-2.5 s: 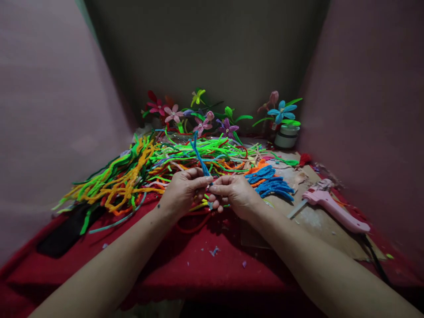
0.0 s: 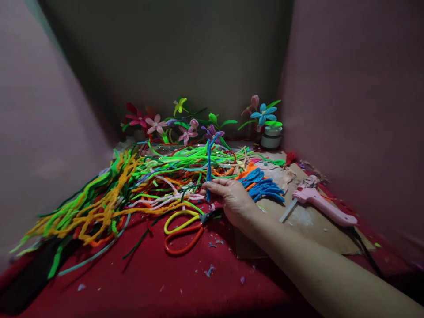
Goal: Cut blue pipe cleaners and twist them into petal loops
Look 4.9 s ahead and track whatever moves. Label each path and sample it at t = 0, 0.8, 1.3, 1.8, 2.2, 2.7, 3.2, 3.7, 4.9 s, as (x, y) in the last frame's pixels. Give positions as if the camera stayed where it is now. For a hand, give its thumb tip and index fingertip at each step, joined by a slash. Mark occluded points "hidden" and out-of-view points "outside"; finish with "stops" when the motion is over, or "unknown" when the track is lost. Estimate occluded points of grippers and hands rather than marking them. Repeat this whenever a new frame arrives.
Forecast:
blue pipe cleaner: (209, 166) (187, 172) (199, 186) (200, 188) (192, 191) (184, 214) (175, 210) (197, 189) (197, 201)
left hand: (172, 206)/(184, 183) (195, 189)/(190, 196) (195, 197)/(196, 197) (198, 206)/(196, 210) (195, 210)/(190, 215) (195, 210)/(188, 218) (194, 203)/(196, 200) (199, 200)/(194, 207) (196, 199)/(193, 208)
right hand: (205, 185)/(205, 188) (193, 195)/(199, 205) (198, 203)/(204, 209) (202, 211)/(204, 212) (200, 212)/(203, 219) (200, 213)/(203, 223) (199, 204)/(200, 211) (200, 204)/(203, 214) (198, 203)/(197, 204)

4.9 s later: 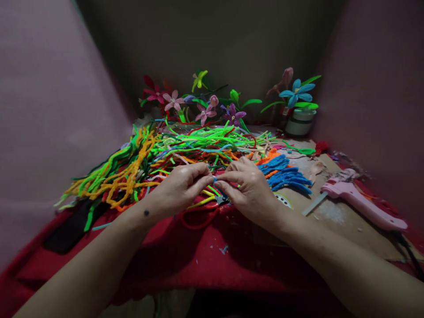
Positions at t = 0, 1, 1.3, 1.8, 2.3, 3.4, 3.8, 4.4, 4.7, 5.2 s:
blue pipe cleaner: (215, 179) (216, 177) (219, 177) (216, 181) (215, 192) (231, 173) (233, 171) (234, 173) (230, 176) (227, 177)
left hand: (216, 177)/(211, 186) (218, 171)/(214, 174) (219, 171)/(220, 176) (220, 171)/(212, 184) (220, 172)/(210, 183) (238, 186)/(232, 203) (232, 185)/(228, 202) (219, 175)/(219, 172) (222, 187)/(229, 188) (221, 186)/(225, 187)
right hand: (217, 181)/(215, 182) (214, 183)/(218, 196) (215, 184)/(221, 196) (214, 188)/(217, 202) (213, 183)/(212, 192) (226, 170)/(234, 181) (230, 167)/(239, 171) (233, 166)/(241, 171) (229, 170)/(236, 174) (228, 178)/(235, 180)

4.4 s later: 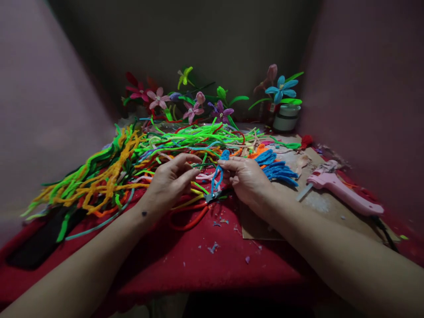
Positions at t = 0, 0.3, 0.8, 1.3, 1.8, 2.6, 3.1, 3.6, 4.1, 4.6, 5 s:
blue pipe cleaner: (221, 170) (217, 173) (213, 175) (210, 175) (209, 176) (209, 176) (208, 176) (209, 170) (205, 172) (207, 177) (210, 173)
left hand: (205, 173)/(206, 170) (208, 185)/(216, 185) (206, 184)/(210, 184) (205, 186)/(206, 186) (204, 187)/(200, 191) (207, 193)/(204, 197) (209, 196)/(210, 195) (208, 182)/(201, 185) (211, 186)/(205, 186) (215, 198)/(208, 187) (217, 199)/(213, 191)
right hand: (219, 163)/(228, 167) (215, 168)/(222, 171) (215, 175)/(222, 177) (215, 182)/(219, 185) (213, 184)/(213, 186) (213, 185)/(217, 191) (206, 189)/(211, 191) (208, 178)/(213, 184) (206, 181)/(212, 187) (206, 186)/(215, 189) (209, 179)/(217, 186)

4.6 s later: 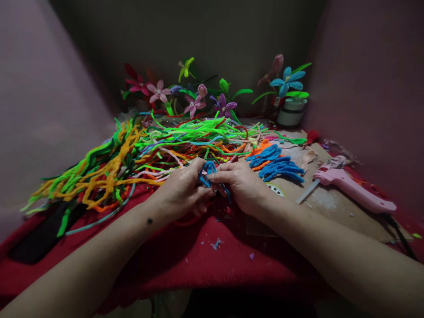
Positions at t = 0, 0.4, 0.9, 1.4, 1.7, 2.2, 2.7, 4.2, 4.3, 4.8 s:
blue pipe cleaner: (209, 171) (213, 167) (213, 165) (212, 166) (212, 167) (213, 165) (204, 157) (208, 159) (208, 161) (213, 170)
left hand: (218, 193)/(210, 182) (219, 195)/(216, 186) (214, 174)/(213, 177) (214, 173)/(208, 182) (212, 175)/(213, 182) (212, 175)/(211, 179) (205, 169)/(201, 177) (207, 169)/(210, 166) (207, 170)/(209, 168) (214, 177)/(210, 180)
right hand: (209, 180)/(218, 184) (212, 173)/(219, 180) (213, 172)/(219, 180) (208, 175)/(214, 183) (206, 178)/(213, 183) (210, 176)/(213, 180) (209, 168)/(216, 168) (211, 160)/(211, 169) (209, 161)/(213, 173) (212, 160)/(214, 168)

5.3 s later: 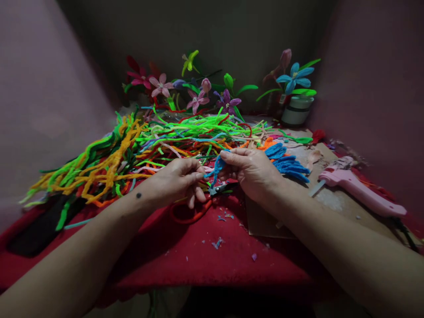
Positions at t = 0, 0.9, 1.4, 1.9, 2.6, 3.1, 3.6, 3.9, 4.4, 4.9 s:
blue pipe cleaner: (218, 166) (216, 164) (217, 165) (211, 161) (203, 171) (204, 166) (201, 165) (204, 165) stops
left hand: (213, 177)/(207, 180) (218, 174)/(210, 182) (217, 177)/(209, 184) (211, 164)/(207, 157) (206, 163)/(203, 168) (210, 168)/(206, 174) (209, 164)/(200, 173) (214, 166)/(202, 178) (217, 172)/(203, 183) (213, 171)/(205, 179)
right hand: (218, 154)/(223, 164) (219, 152)/(221, 164) (220, 154)/(224, 160) (211, 168)/(214, 177) (205, 180)/(212, 195) (207, 177)/(212, 194) (208, 176)/(209, 179) (213, 178)/(215, 186) (217, 178)/(219, 187) (214, 176)/(213, 184)

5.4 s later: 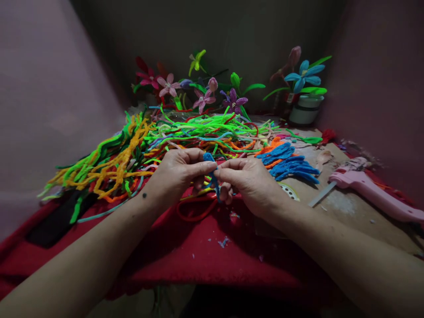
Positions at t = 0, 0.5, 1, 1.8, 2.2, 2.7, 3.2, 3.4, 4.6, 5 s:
blue pipe cleaner: (211, 168) (213, 169) (215, 178) (212, 180) (225, 165) (230, 158) (232, 156) (234, 153) (215, 168) (211, 169)
left hand: (218, 167)/(210, 174) (218, 165)/(210, 172) (219, 163)/(216, 169) (218, 158)/(209, 170) (220, 176)/(214, 182) (214, 156)/(211, 169) (235, 175)/(230, 177) (237, 181)/(232, 188) (222, 171)/(222, 170) (218, 168)/(217, 169)
right hand: (215, 175)/(218, 183) (215, 179)/(221, 190) (211, 182)/(220, 196) (209, 183)/(216, 194) (218, 165)/(228, 180) (223, 157)/(227, 168) (223, 159)/(227, 168) (226, 156)/(234, 168) (215, 181)/(226, 189) (215, 178)/(225, 191)

